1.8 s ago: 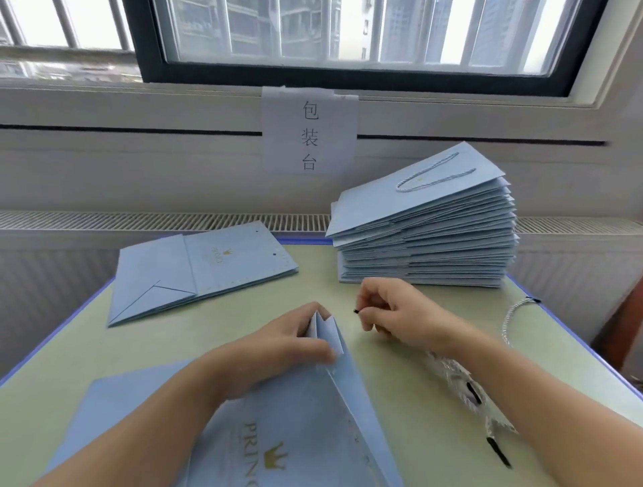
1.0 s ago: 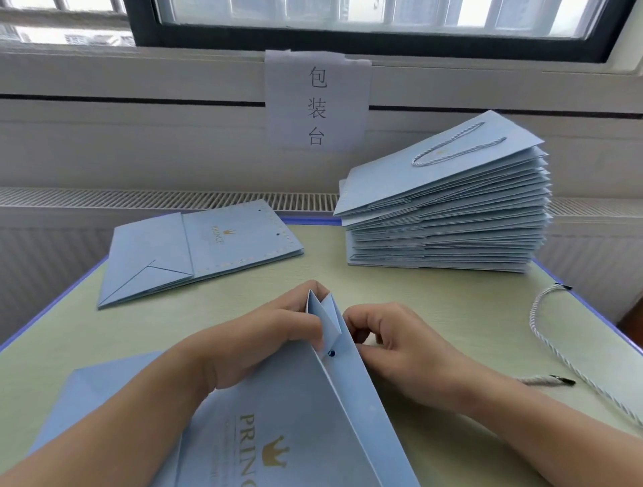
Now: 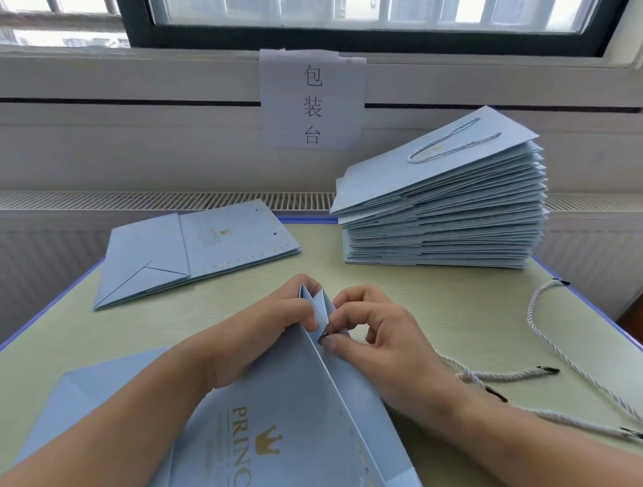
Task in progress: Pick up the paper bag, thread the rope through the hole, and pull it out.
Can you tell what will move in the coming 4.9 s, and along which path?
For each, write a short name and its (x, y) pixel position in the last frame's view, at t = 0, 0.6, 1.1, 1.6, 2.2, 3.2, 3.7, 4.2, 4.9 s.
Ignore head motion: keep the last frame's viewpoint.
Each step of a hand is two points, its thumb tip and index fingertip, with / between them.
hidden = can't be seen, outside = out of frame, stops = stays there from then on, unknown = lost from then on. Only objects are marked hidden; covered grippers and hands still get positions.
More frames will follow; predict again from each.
light blue paper bag: (236, 417) (232, 412) (232, 415) (231, 416) (224, 399) (221, 386) (219, 396) stops
white twisted rope with black tips: (447, 362) (410, 324) (438, 263) (395, 296) (360, 318) (367, 340) (373, 318) (343, 327) (389, 375)
left hand: (312, 335)/(325, 317) (301, 330)/(317, 311) (301, 333)/(315, 313) (294, 324)/(306, 303) (273, 307)/(284, 287) (271, 299)/(279, 275) (278, 305)/(290, 285) (276, 305)/(288, 284) (270, 304)/(280, 277)
right hand: (313, 341)/(315, 348) (373, 349)/(348, 317) (528, 194)/(495, 177) (429, 228)/(419, 235) (366, 377)/(356, 375) (353, 387)/(334, 364) (329, 405)/(329, 412) (374, 368)/(338, 366) (344, 386)/(311, 377)

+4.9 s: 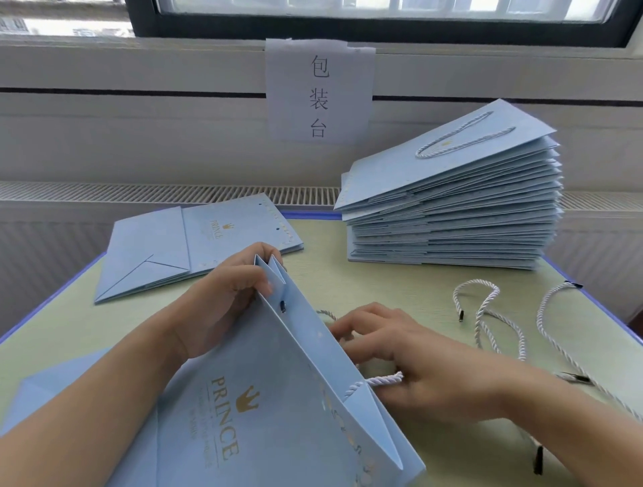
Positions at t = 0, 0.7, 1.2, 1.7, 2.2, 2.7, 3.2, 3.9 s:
light blue paper bag: (219, 394) (219, 398) (207, 261) (179, 442) (229, 388) (214, 392) (217, 393) (212, 389)
white twisted rope with black tips: (392, 379) (384, 324) (331, 353) (255, 394) (293, 385) (281, 394) (267, 387) (262, 376)
white twisted rope with black tips: (479, 316) (479, 316) (479, 316) (479, 316) (486, 327) (489, 324) (473, 317) (453, 328)
left hand: (270, 303)/(282, 275) (321, 270)/(307, 277) (283, 92)/(274, 67) outside (376, 309)/(339, 270) (359, 319)/(348, 290) (320, 303)/(333, 283) (316, 302)/(333, 280)
right hand: (345, 389)/(311, 379) (381, 280)/(345, 289) (359, 202)/(339, 180) (482, 269)/(459, 274) (453, 280)/(449, 288) (442, 257)/(443, 260) (365, 317)/(366, 323) (323, 313)/(321, 320)

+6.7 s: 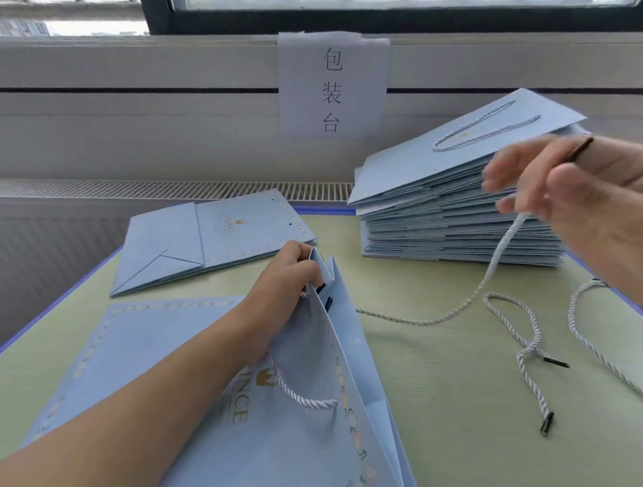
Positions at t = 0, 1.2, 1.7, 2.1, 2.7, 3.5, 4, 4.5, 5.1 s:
light blue paper bag: (221, 394) (215, 384) (216, 383) (215, 388) (217, 387) (214, 386) (213, 385) (230, 369) (325, 373)
white twisted rope with black tips: (275, 374) (270, 360) (269, 361) (271, 361) (271, 355) (267, 350) (268, 350) (268, 313) (318, 275)
white twisted rope with black tips: (472, 296) (363, 319) (371, 332) (415, 445) (412, 445) (410, 362) (454, 357) (424, 348) hidden
left hand: (320, 283)/(322, 274) (306, 272)/(310, 255) (305, 276)/(311, 258) (313, 281)/(316, 264) (315, 284)/(320, 265) (305, 277)/(309, 259) (290, 273)/(299, 254) (316, 238)/(326, 231) (299, 278)/(287, 246)
right hand: (564, 199)/(521, 233) (340, 396)/(338, 397) (360, 379)/(348, 333) (339, 393)/(354, 409) (343, 389)/(320, 388) (386, 300)/(372, 302) (450, 399)/(415, 389) (409, 252)/(366, 253) (398, 292)/(379, 288)

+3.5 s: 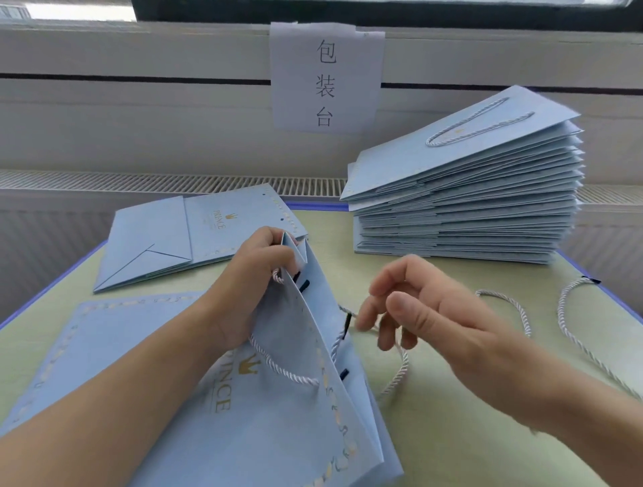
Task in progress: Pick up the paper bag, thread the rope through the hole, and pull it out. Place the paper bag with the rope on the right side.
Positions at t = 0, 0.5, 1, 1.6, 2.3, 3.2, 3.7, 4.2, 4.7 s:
light blue paper bag: (201, 387) (200, 385) (219, 368) (316, 371) (352, 394) (350, 410) (371, 382) (435, 71) (440, 135)
white twisted rope with black tips: (257, 348) (257, 349) (260, 309) (312, 268) (340, 326) (284, 317) (384, 279) (440, 58) (448, 132)
white twisted rope with black tips: (404, 362) (448, 356) (417, 346) hidden hidden hidden hidden hidden hidden
left hand: (297, 274)/(301, 255) (281, 270)/(291, 250) (308, 234)/(318, 227) (290, 274)/(278, 242) (320, 277)/(298, 245) (340, 325)/(314, 281) (378, 282)/(330, 218) (355, 138)/(339, 113) (385, 168)/(379, 182)
right hand: (379, 298)/(365, 299) (444, 400)/(408, 389) (403, 248)/(359, 250) (392, 289)/(372, 285) (336, 271)/(354, 242) (352, 294)/(377, 264) (404, 249)/(425, 250) (549, 12)/(557, 33) (538, 99)/(526, 99)

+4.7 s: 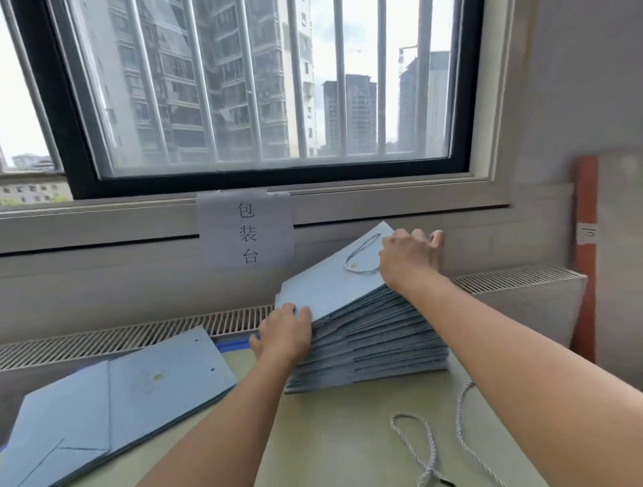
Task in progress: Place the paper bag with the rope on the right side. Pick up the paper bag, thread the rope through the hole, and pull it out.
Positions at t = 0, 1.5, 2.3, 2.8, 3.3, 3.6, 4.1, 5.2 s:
light blue paper bag: (116, 407) outside outside outside outside outside outside outside
white twisted rope with black tips: (410, 420) (410, 420) (429, 475) (417, 473) (374, 437) (364, 442) outside outside
left hand: (299, 307)/(299, 316) outside outside/(258, 417) outside/(247, 450) outside/(226, 454) outside/(221, 452) outside/(224, 450) (213, 480)/(210, 454)
right hand: (393, 249)/(389, 245) (274, 457)/(277, 421) (408, 465)/(384, 473) (326, 443)/(317, 452) (269, 477)/outside (256, 484)/outside outside/(236, 473) (253, 484)/(232, 454)

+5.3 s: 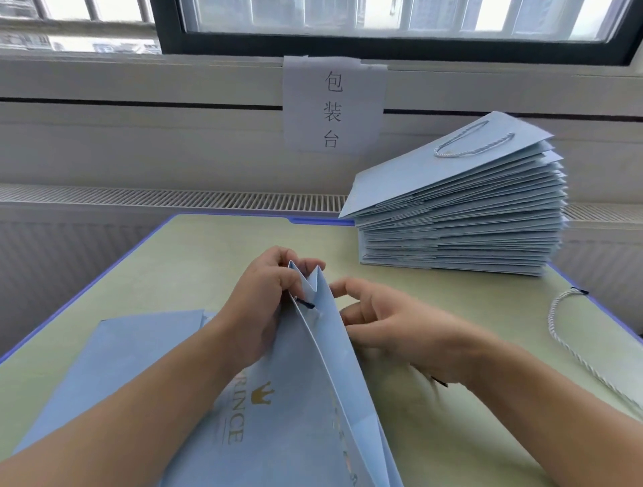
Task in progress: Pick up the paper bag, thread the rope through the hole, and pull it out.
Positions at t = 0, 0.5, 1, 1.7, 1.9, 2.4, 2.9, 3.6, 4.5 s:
light blue paper bag: (219, 397) (217, 398) (212, 397) (208, 392) (209, 392) (208, 390) (209, 390) (207, 394) (206, 396)
white twisted rope with black tips: (430, 378) (436, 272) (465, 199) (350, 325) (353, 332) (350, 333) (363, 345) (370, 385) (431, 343)
left hand: (299, 300)/(301, 274) (303, 306)/(307, 277) (299, 296)/(299, 275) (280, 292)/(278, 266) (279, 291)/(277, 266) (279, 291)/(277, 265) (283, 292)/(284, 265) (285, 292)/(285, 266) (283, 295)/(290, 272)
right hand: (329, 338)/(310, 308) (429, 272)/(425, 268) (553, 159)/(538, 117) (357, 382)/(351, 390) (341, 401)/(330, 402) (331, 394)/(310, 396) (345, 391)/(326, 338) (320, 394)/(320, 401) (414, 300)/(412, 343)

